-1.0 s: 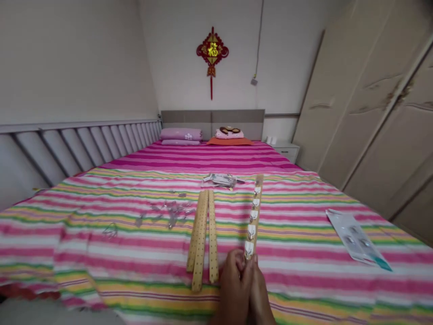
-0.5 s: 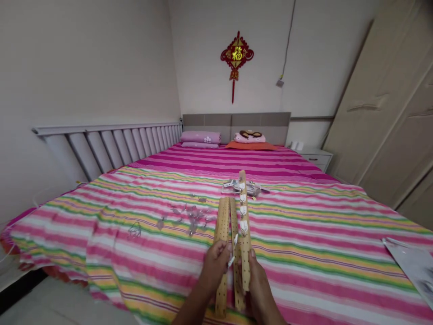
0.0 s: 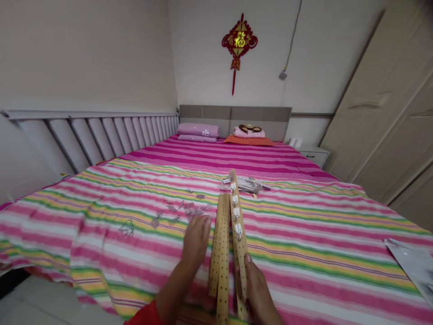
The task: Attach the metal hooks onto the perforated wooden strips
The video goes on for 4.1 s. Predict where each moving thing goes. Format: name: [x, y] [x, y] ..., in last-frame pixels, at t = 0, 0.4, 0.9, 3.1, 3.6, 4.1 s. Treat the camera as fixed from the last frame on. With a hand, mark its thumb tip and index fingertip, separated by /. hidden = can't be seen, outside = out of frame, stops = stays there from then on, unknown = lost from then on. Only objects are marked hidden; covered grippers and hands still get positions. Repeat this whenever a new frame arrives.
perforated wooden strip: [238, 232] [234, 220] [231, 229] hidden [253, 250] [247, 252]
metal hook with white base: [218, 247] [209, 236] stops
metal hook with white base: [214, 241] [197, 239] stops
metal hook with white base: [238, 230] [233, 229] [187, 212] [168, 229] stops
metal hook with white base: [236, 213] [231, 212] hidden hidden [173, 223] [173, 223]
metal hook with white base: [235, 200] [230, 198] [226, 200] hidden [180, 218] [180, 218]
metal hook with white base: [233, 187] [226, 182] [222, 186] [191, 194] hidden hidden
left hand: [210, 222]/[212, 219] [229, 218]/[232, 225] [183, 218]/[185, 220] [193, 199]/[194, 203] [181, 237]/[185, 234] [188, 244]/[186, 237]
right hand: [245, 255]/[235, 268] [238, 257]/[227, 262] [241, 259]/[233, 271] unknown

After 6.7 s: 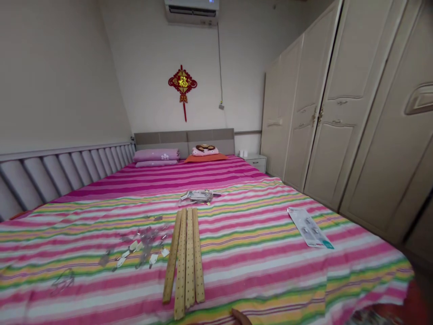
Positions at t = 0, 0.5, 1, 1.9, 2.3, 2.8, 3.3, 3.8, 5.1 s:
metal hook with white base: [165, 252] [165, 252] [165, 252] [166, 252] [166, 252] [171, 246] [199, 278] [202, 281] [202, 291]

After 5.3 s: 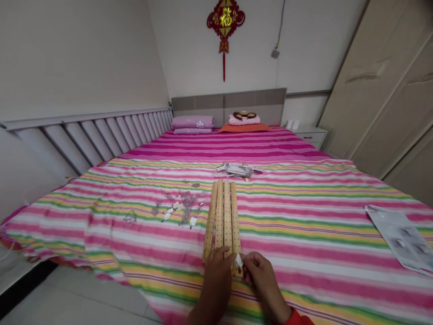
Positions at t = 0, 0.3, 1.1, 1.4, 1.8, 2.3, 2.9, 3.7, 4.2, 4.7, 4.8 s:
metal hook with white base: [193, 221] [192, 222] [220, 233] [236, 241] stops
left hand: [224, 261]/[234, 253] [192, 231]/[192, 225] [217, 239]/[215, 239] [229, 247]/[230, 247] [236, 252]/[237, 250] [224, 242]/[232, 236] [225, 247]/[236, 238] [233, 245]/[239, 239] [224, 237]/[231, 231] unknown
right hand: [241, 251]/[246, 265] [246, 251]/[248, 265] [236, 249]/[238, 254] [240, 244]/[240, 248] [244, 241]/[242, 248] [243, 235]/[245, 243] [240, 236]/[244, 243] [236, 234]/[243, 242] [238, 231]/[246, 243] stops

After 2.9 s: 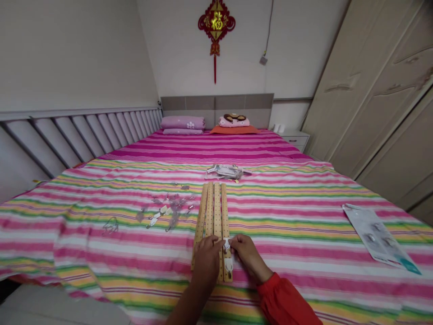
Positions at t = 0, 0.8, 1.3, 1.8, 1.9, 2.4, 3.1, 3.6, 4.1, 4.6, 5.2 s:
metal hook with white base: [153, 221] [153, 221] [153, 221] [153, 222] [153, 222] [153, 220] [226, 238] [230, 234] [228, 228] stops
left hand: [215, 252]/[226, 242] [222, 250]/[229, 243] [214, 242]/[221, 235] unknown
right hand: [229, 240]/[233, 247] [226, 238]/[233, 246] [228, 234]/[236, 247] [231, 233]/[236, 249] [231, 233]/[236, 249] [232, 233]/[237, 248] [223, 241]/[232, 243] [230, 235]/[236, 237] [230, 226]/[232, 228] stops

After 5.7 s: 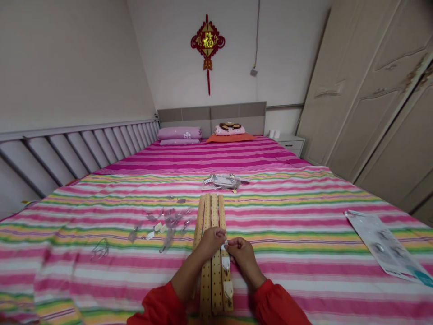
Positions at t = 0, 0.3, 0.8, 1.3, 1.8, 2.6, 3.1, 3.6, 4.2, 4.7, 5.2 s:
left hand: [224, 239]/[227, 235] [219, 244]/[223, 241] [217, 247]/[224, 249] [220, 248]/[226, 250] [221, 251]/[221, 244] [220, 248]/[222, 244] [220, 239]/[222, 237] [220, 239]/[225, 239] [219, 242]/[225, 240] [216, 246]/[224, 248] [219, 250]/[224, 243]
right hand: [225, 244]/[230, 244] [225, 244]/[230, 245] [228, 242]/[229, 249] [229, 245]/[227, 246] [225, 239]/[223, 232] [227, 235]/[232, 240] [227, 241]/[229, 246] [227, 243]/[227, 249] [226, 250]/[228, 256] [231, 245]/[223, 239] [229, 244]/[224, 239]

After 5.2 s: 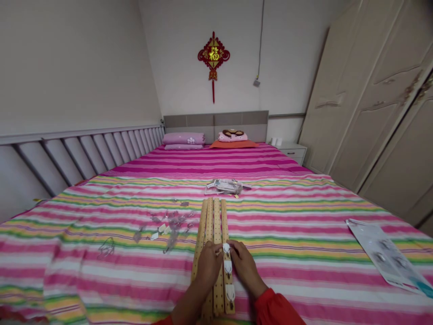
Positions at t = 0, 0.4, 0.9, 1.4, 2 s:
left hand: [221, 252]/[226, 246] [221, 251]/[225, 248] [220, 251]/[223, 253] [222, 252]/[223, 257] unknown

